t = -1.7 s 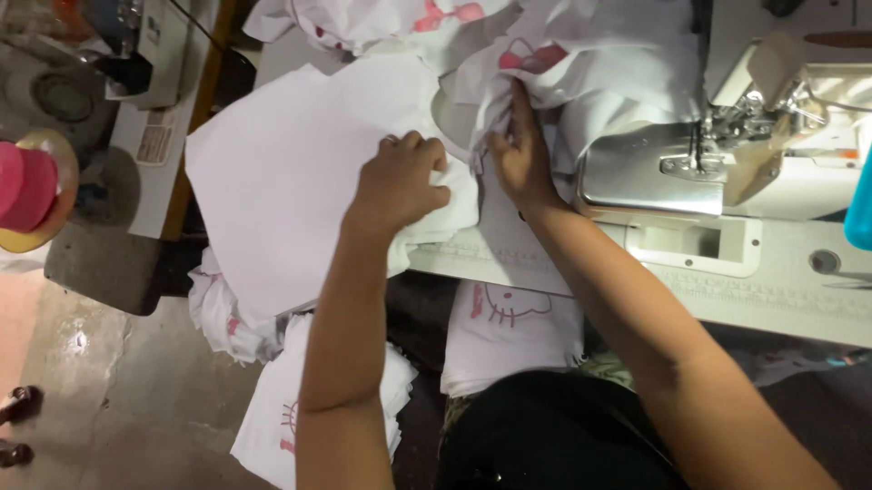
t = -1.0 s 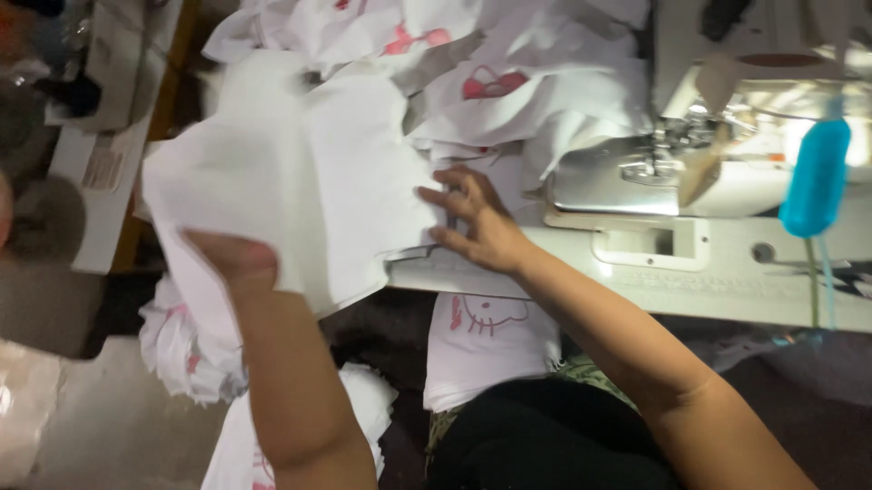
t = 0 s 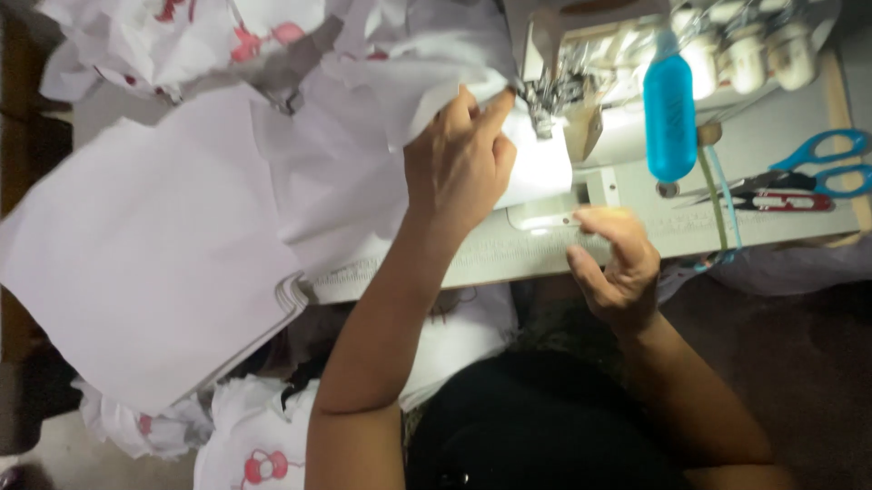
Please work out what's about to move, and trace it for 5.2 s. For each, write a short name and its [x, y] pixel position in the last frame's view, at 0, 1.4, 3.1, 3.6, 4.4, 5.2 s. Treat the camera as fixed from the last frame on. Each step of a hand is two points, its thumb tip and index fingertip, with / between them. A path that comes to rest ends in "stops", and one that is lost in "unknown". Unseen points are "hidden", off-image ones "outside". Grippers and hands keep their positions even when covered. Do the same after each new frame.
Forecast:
plain white fabric panel: [375, 163] [382, 184] [382, 184] [403, 132] [386, 130] [380, 143]
white Hello Kitty print panel: [461, 327] [440, 313] [322, 250] [354, 219] [356, 210] [361, 217]
left hand: [488, 137]/[510, 97] [538, 293]/[526, 286] [518, 161]/[510, 163] [582, 253]/[584, 242] [553, 213]/[543, 197] [533, 154]/[522, 121]
right hand: [565, 250]/[576, 221] [563, 300]/[566, 290] [581, 201]/[577, 200] [573, 195]/[579, 189] [547, 211]/[550, 205] [551, 228]/[548, 214]

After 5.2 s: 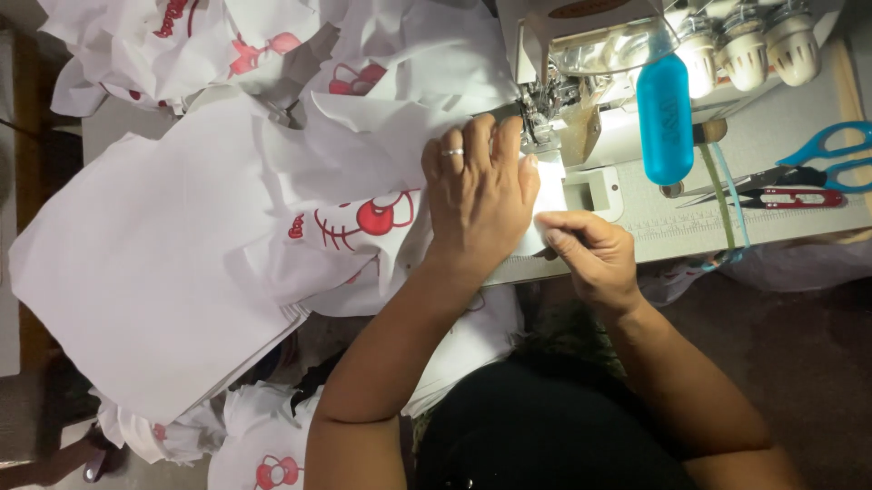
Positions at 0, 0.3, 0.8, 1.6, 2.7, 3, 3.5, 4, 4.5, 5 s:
white Hello Kitty print panel: [361, 225] [350, 205] [345, 128] [389, 97] [385, 52] [385, 52] hidden hidden hidden hidden
plain white fabric panel: [150, 259] [150, 259] [150, 259] [184, 251] [463, 284] [405, 148] [389, 148] [412, 171] [432, 190] [432, 190]
white Hello Kitty print panel: [470, 333] [470, 333] [470, 333] [470, 333] [470, 333] [470, 333] [470, 333] [462, 330] [446, 326] [443, 326]
left hand: [529, 159]/[516, 126] [515, 124]/[507, 94] [475, 13]/[473, 8] [306, 232]/[298, 238] [400, 248]/[418, 211] [499, 190]/[504, 172] [485, 136]/[503, 108] unknown
right hand: [550, 231]/[547, 217] [550, 206]/[543, 192] [552, 187]/[540, 180] [323, 189]/[313, 153] [540, 305]/[531, 285] [545, 218]/[559, 207] [557, 293]/[553, 294] [507, 302]/[513, 277] [552, 317]/[570, 320] [559, 313]/[573, 317]

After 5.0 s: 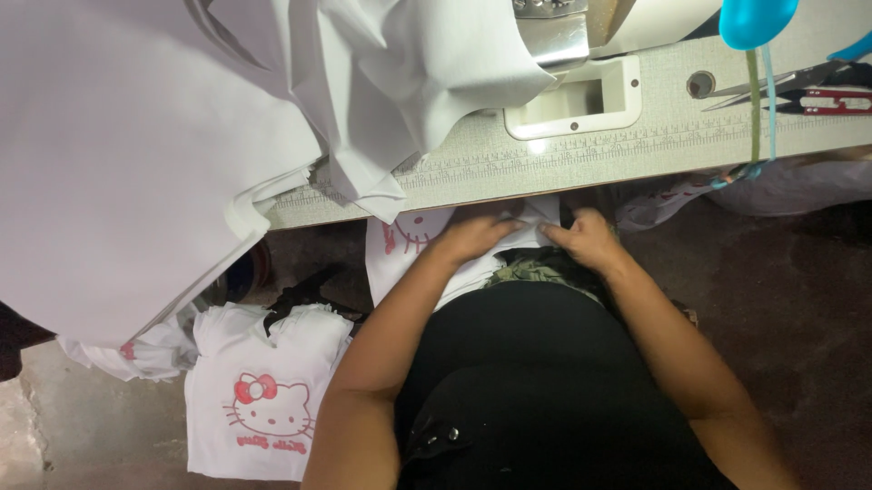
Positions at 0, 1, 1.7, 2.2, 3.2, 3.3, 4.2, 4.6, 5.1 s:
plain white fabric panel: [409, 82] [409, 82] outside outside outside outside hidden hidden hidden
white Hello Kitty print panel: [422, 245] [326, 177] [330, 151] [328, 150] [335, 66] [328, 39] outside outside outside
plain white fabric panel: [129, 157] [129, 157] [129, 157] [129, 157] [129, 157] [129, 157] [86, 153] [77, 165] [86, 159]
left hand: [516, 229]/[510, 225] [560, 6]/[559, 8] [585, 103]/[594, 94] [577, 76]/[549, 54] outside outside [267, 129]/[260, 128] [254, 132]/[241, 122] [66, 123]/[51, 109]
right hand: [547, 233]/[561, 237] [548, 91]/[586, 46] [559, 100]/[560, 98] [560, 115]/[566, 72] [572, 56]/[562, 38] [569, 71]/[559, 52] [294, 66]/[268, 42] [304, 133]/[286, 91] [291, 135]/[269, 91]

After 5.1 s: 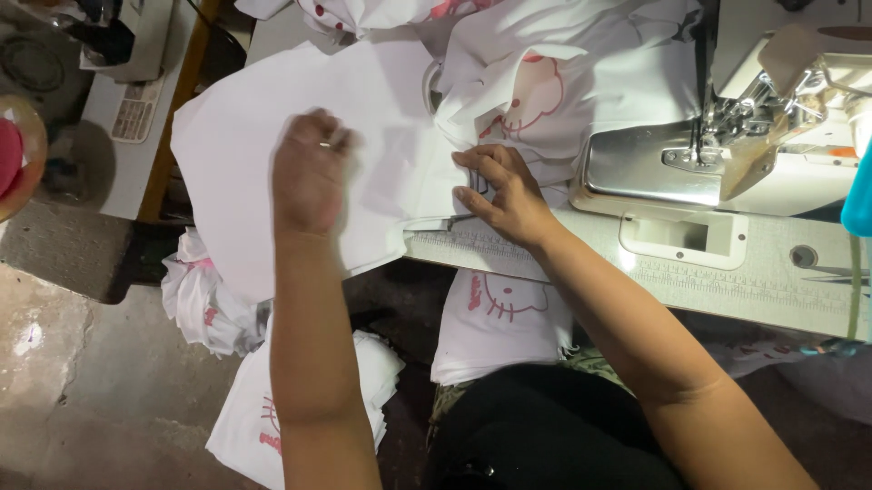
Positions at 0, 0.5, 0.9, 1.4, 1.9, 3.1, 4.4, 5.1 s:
plain white fabric panel: [307, 163] [300, 158] [285, 134] [513, 140] [512, 126] [495, 168] stops
white Hello Kitty print panel: [497, 320] [497, 320] [497, 320] [497, 320] [497, 320] [519, 343] [502, 318] [507, 318]
left hand: [332, 140]/[332, 130] [408, 164]/[394, 162] [229, 123]/[251, 101] [664, 185]/[674, 181] [634, 147]/[660, 157] [581, 287]/[598, 286] [607, 343]/[600, 331] [627, 339]/[617, 331]
right hand: [459, 191]/[457, 158] [458, 191]/[455, 156] [467, 191]/[464, 157] [720, 258]/[735, 239] [768, 227]/[761, 214] [568, 316]/[572, 302] [625, 346]/[634, 339] [625, 344]/[637, 343]

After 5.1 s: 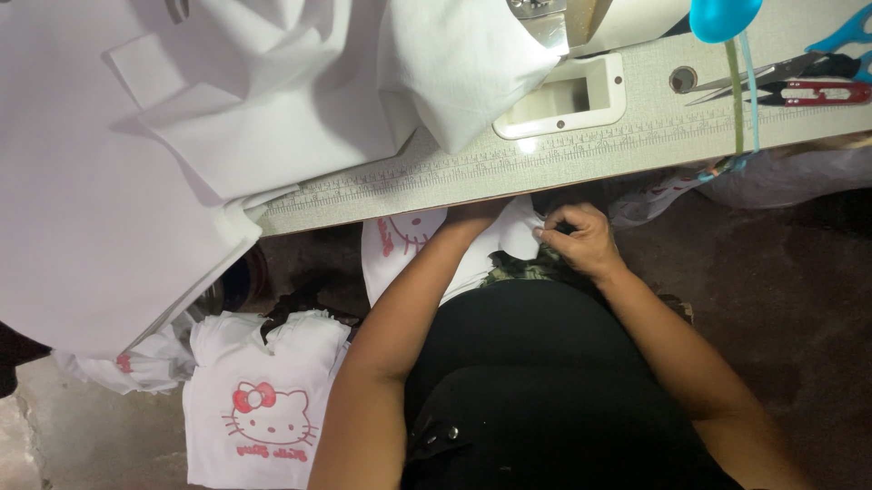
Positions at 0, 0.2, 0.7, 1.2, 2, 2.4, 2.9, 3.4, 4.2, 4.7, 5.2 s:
plain white fabric panel: [334, 88] [334, 88] [334, 88] [334, 88] outside [335, 21] [326, 17] [317, 14] outside hidden hidden
white Hello Kitty print panel: [422, 248] [421, 246] [416, 244] [424, 258] [317, 203] [366, 177] [376, 179] [377, 170] [363, 126] [349, 85] outside
left hand: [547, 222]/[538, 215] [536, 237]/[527, 230] [527, 225]/[529, 221] [383, 265]/[381, 252] [513, 24]/[509, 30] [509, 105]/[496, 107] [558, 115]/[556, 105] [547, 63]/[521, 42] outside outside outside
right hand: [537, 233]/[548, 228] [539, 228]/[551, 222] [539, 226]/[548, 220] [479, 238]/[480, 225] [532, 76]/[551, 71] [561, 66]/[568, 65] [545, 91]/[552, 89] [535, 120]/[556, 68] [543, 54]/[530, 41] [438, 231]/[426, 222] [300, 168]/[342, 153]

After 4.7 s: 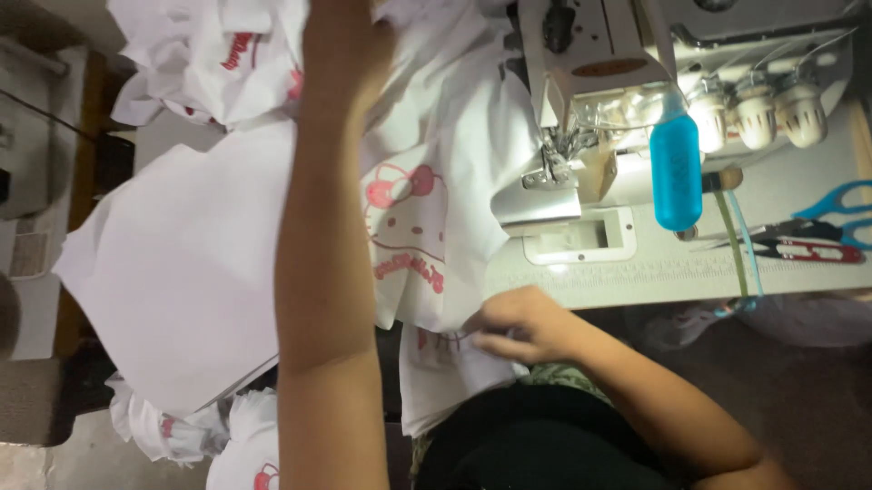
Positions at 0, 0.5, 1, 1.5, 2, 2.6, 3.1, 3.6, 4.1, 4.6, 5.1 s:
white Hello Kitty print panel: [416, 218] [450, 156] [376, 85] [429, 126] [417, 107] [417, 107] [417, 107] hidden hidden hidden hidden
plain white fabric panel: [191, 265] [191, 265] [191, 265] [191, 265] [213, 250] [167, 275] [463, 313] [442, 169] [440, 203] [451, 214] [451, 214]
white Hello Kitty print panel: [450, 374] [450, 374] [450, 374] [450, 374] [450, 374] [450, 374] [450, 374] [450, 374] [450, 374] [461, 350] [453, 343]
bunch of white printed shirts: [225, 57] outside outside outside [223, 85] [223, 85] [223, 85] [223, 85] hidden hidden hidden
left hand: [387, 40]/[394, 1] [420, 104]/[388, 50] outside outside [339, 249]/[334, 239] [150, 277]/[170, 277] [396, 248]/[401, 270] [514, 185]/[532, 158] [505, 209]/[508, 178] [497, 338]/[499, 334] [517, 332]/[516, 329]
right hand: [475, 340]/[466, 331] [371, 276]/[403, 266] [374, 227]/[387, 154] [381, 263]/[353, 222] [395, 221]/[381, 163] [373, 254]/[357, 216] [543, 337]/[533, 296] [579, 242]/[593, 239] [553, 332]/[552, 325] [545, 334]/[563, 319] [579, 333]/[587, 321]

